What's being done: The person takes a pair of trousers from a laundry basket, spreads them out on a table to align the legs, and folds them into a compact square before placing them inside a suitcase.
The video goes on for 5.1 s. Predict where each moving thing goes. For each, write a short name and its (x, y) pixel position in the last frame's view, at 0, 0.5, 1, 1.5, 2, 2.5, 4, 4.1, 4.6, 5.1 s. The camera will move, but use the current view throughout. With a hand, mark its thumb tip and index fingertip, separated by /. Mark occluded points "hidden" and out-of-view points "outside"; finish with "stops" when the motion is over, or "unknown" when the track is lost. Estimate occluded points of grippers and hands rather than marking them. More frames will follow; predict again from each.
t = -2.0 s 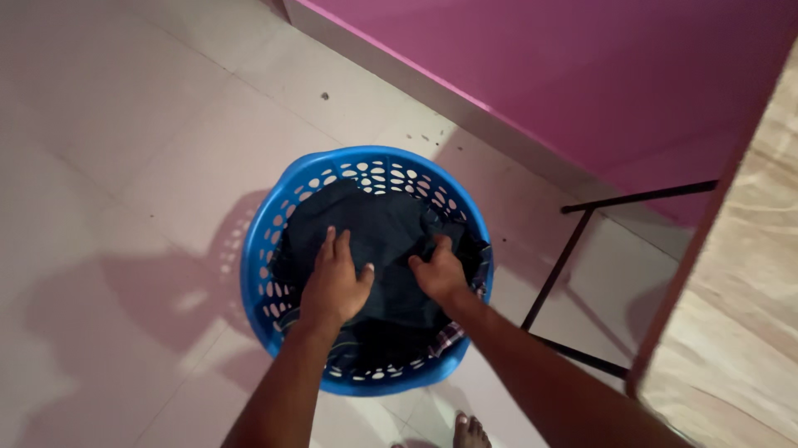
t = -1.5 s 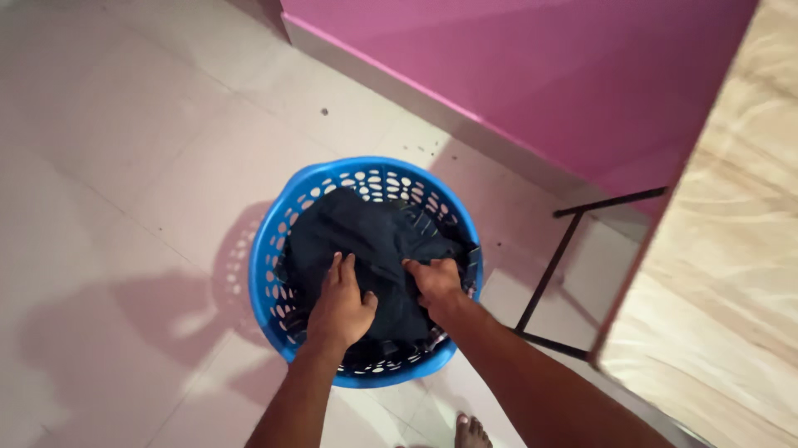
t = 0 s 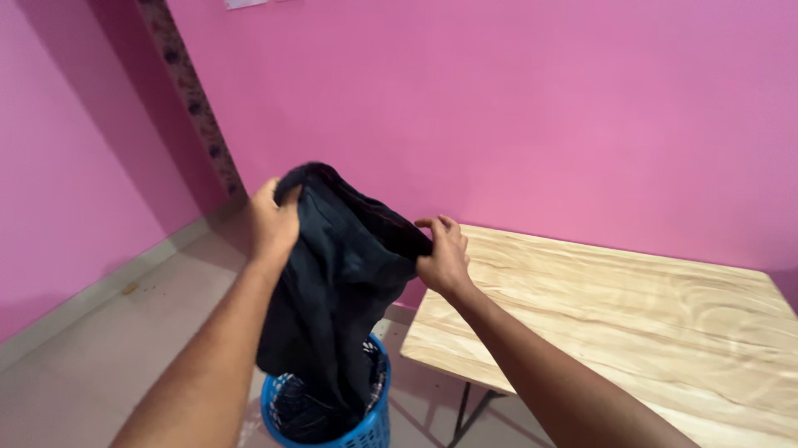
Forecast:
dark navy trousers: (330, 292) (356, 293) (403, 322) (534, 354) (687, 426) outside (636, 436) (630, 420) (680, 437) (764, 422)
left hand: (298, 183)/(294, 183) (297, 142)/(282, 156) (334, 171)/(326, 191) (459, 201)/(472, 163) (527, 243)/(527, 226) (535, 230)/(544, 229) (662, 211)/(678, 210) (698, 231)/(710, 219) (701, 192)/(720, 179) (583, 331)/(582, 310)
right hand: (423, 258)/(420, 226) (474, 241)/(471, 212) (504, 297)/(501, 252) (717, 194)/(737, 171) outside outside (739, 253)/(743, 203) (731, 266)/(743, 199) (720, 275)/(724, 253) outside

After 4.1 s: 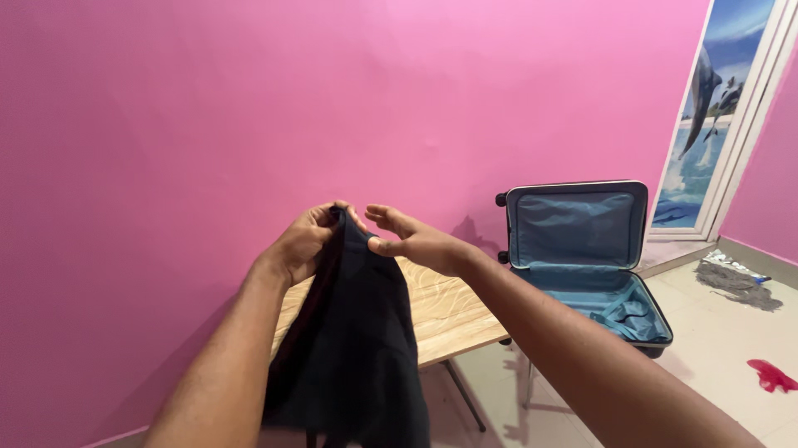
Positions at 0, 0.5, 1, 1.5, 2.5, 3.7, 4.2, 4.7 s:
dark navy trousers: (349, 342) (373, 335) (408, 311) (407, 313) (380, 333) (398, 326) (421, 310) (453, 253)
left hand: (353, 230)/(354, 222) (342, 209)/(353, 200) (340, 324)/(336, 312) (306, 264)/(299, 262) (285, 248)/(280, 244) (311, 246)/(300, 245) (348, 229)/(332, 229) (379, 178)/(366, 183)
right hand: (369, 242)/(369, 207) (369, 248)/(372, 238) (389, 204)/(390, 198) (455, 195)/(473, 176) (449, 219)/(461, 207) (475, 219)/(475, 200) (502, 200)/(509, 191) (518, 149)/(527, 144)

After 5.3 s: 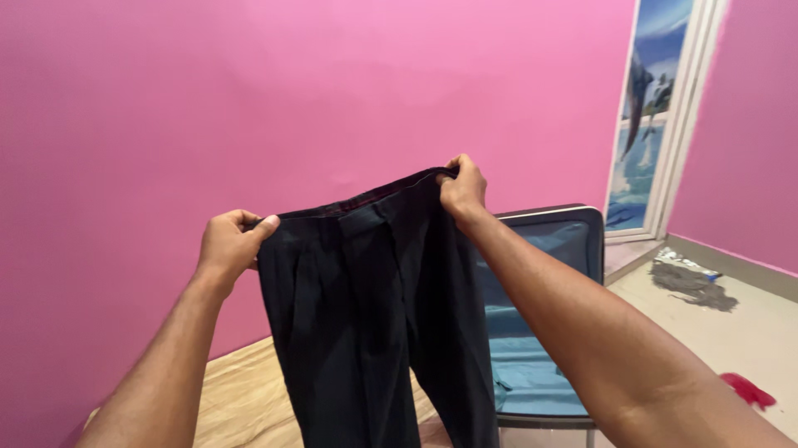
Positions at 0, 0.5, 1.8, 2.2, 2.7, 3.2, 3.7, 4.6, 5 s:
dark navy trousers: (377, 311) (391, 290) (225, 422) (237, 397) (237, 397) (237, 397) (243, 371) (243, 358) (250, 370)
left hand: (274, 219)/(269, 227) (312, 232)/(306, 238) outside (122, 435)/(84, 443) (269, 342)/(252, 335) (339, 331)/(324, 318) (340, 342)/(321, 332) (321, 330)/(306, 323) (313, 355)/(301, 343)
right hand: (442, 180)/(448, 171) (411, 159)/(413, 151) (97, 358)/(94, 318) (186, 383)/(180, 347) (323, 325)/(326, 298) (372, 327)/(380, 305) (360, 327)/(369, 312) (353, 321)/(363, 303) (349, 341)/(361, 320)

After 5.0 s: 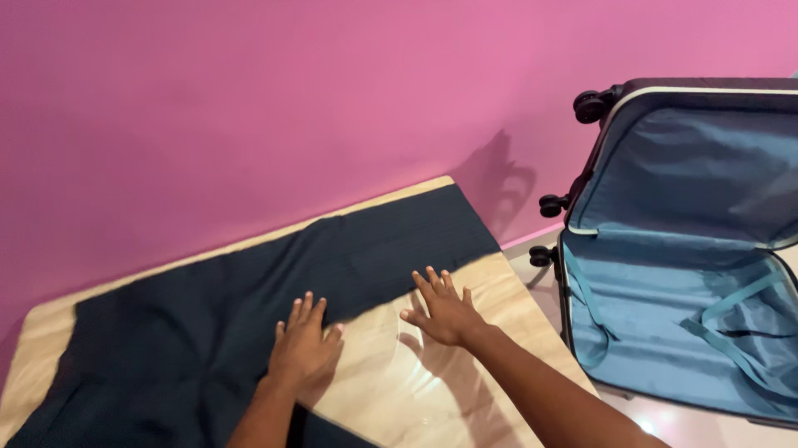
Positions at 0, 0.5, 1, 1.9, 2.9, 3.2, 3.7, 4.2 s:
dark navy trousers: (231, 342) (231, 342) (249, 349) (192, 402) (203, 427) (214, 439) (260, 391) (270, 362)
left hand: (340, 329)/(320, 299) (208, 380)/(182, 345) (151, 399)/(139, 367) outside/(205, 415) outside/(372, 435) (384, 447)/(365, 407) (383, 392)/(356, 364) (374, 360)/(341, 338)
right hand: (402, 316)/(419, 272) (266, 363)/(289, 309) (174, 422)/(206, 359) outside/(242, 399) outside outside/(464, 441) (506, 354)/(494, 328) (463, 371)/(491, 334)

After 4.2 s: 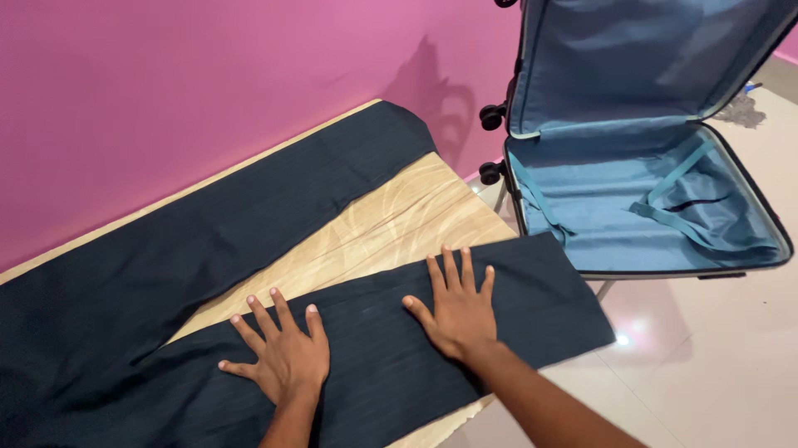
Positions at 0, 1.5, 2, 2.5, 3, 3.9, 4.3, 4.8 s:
dark navy trousers: (168, 330) (197, 299) (195, 326) (194, 329) (194, 329) (194, 329) (194, 329) (198, 302)
left hand: (310, 309)/(270, 293) (350, 276)/(331, 261) (160, 404)/(129, 389) outside outside (9, 403)/(22, 410) outside outside
right hand: (405, 299)/(434, 256) (392, 251)/(396, 230) (299, 337)/(305, 295) outside outside/(121, 433) (67, 399)/(103, 378) (97, 294)/(78, 264) (123, 282)/(85, 252)

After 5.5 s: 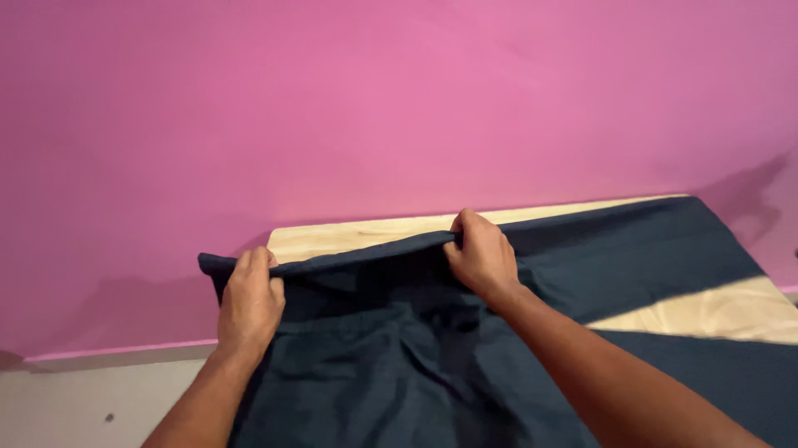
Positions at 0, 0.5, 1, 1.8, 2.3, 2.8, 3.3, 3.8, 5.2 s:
dark navy trousers: (511, 330) (543, 387) (529, 378) (509, 380) (523, 367) (487, 363) (487, 363) (489, 353) (531, 343)
left hand: (270, 278)/(266, 264) (295, 387)/(292, 368) (293, 429)/(290, 417) (285, 445)/(279, 437) (391, 438)/(397, 425) (509, 397)/(497, 391) (587, 366)/(566, 320) (595, 318)/(560, 277) (679, 333)/(671, 324)
right hand: (454, 242)/(460, 230) (499, 374)/(507, 357) (452, 421)/(443, 400) outside outside (586, 414)/(602, 374) (631, 381)/(651, 343) (625, 348)/(635, 310) (715, 345)/(725, 354)

